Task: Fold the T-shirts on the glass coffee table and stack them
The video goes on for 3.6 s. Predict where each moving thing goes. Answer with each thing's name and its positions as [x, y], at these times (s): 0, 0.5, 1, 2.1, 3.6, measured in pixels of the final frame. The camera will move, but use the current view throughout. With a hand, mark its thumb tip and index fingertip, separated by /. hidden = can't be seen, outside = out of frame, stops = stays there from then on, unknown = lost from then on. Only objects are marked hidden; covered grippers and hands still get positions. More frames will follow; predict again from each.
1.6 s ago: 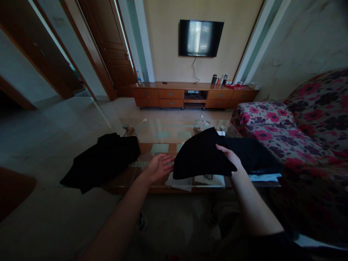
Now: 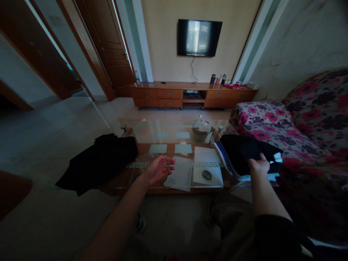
black T-shirt with pink and white print: [99, 164] [99, 164] [99, 164] [99, 163] [180, 162]
left hand: [168, 158]/[173, 160] [167, 159]/[172, 162] [167, 160]/[173, 163] [126, 161]/[116, 155] [153, 149]/[160, 146]

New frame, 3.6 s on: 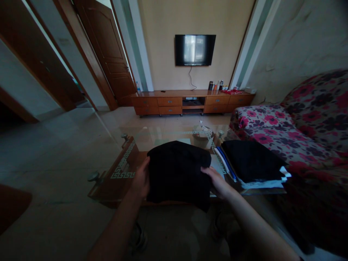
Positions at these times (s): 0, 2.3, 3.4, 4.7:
black T-shirt with pink and white print: [178, 173] [162, 177] [170, 168] [174, 192]
left hand: [153, 158]/[160, 155] [137, 160]/[146, 154] [158, 169]/[166, 160] [157, 175]/[165, 168]
right hand: [200, 168]/[194, 167] [196, 189]/[192, 185] [198, 164]/[192, 166] [193, 182]/[188, 180]

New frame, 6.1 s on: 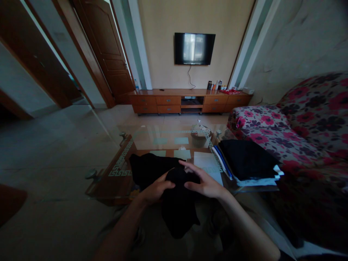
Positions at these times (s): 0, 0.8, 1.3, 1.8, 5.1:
black T-shirt with pink and white print: [171, 185] [183, 178] [177, 173] [179, 172] hidden
left hand: [174, 185]/[178, 175] [180, 180]/[176, 183] [202, 203]/[189, 183] [190, 185]/[177, 176] unknown
right hand: [186, 187]/[181, 166] [216, 150]/[214, 148] [208, 154]/[207, 154] [211, 161]/[209, 158] unknown

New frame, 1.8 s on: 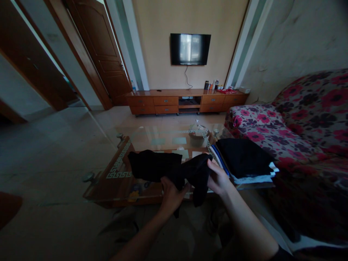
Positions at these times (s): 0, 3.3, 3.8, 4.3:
black T-shirt with pink and white print: [177, 172] hidden hidden [162, 158]

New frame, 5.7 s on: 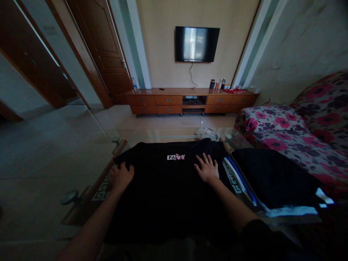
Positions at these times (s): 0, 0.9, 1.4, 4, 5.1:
black T-shirt with pink and white print: [170, 187] [170, 187] [170, 187] hidden [171, 201]
left hand: [131, 166]/[124, 164] [156, 150]/[154, 146] [151, 174]/[146, 166] unknown
right hand: [196, 165]/[198, 157] [192, 148]/[194, 144] [195, 169]/[199, 160] [194, 187]/[199, 174] [193, 186]/[198, 173]

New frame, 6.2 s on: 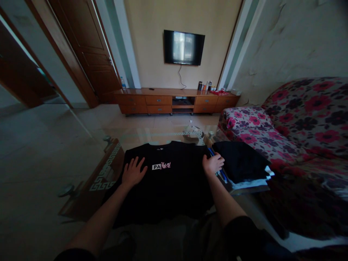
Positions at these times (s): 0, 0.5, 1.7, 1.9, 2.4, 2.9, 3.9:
right hand: [207, 155]/[217, 154] [204, 157]/[208, 158] [195, 171]/[192, 168] [196, 171]/[193, 167] [193, 160]/[193, 155] [187, 164]/[185, 163] [204, 169]/[201, 168]

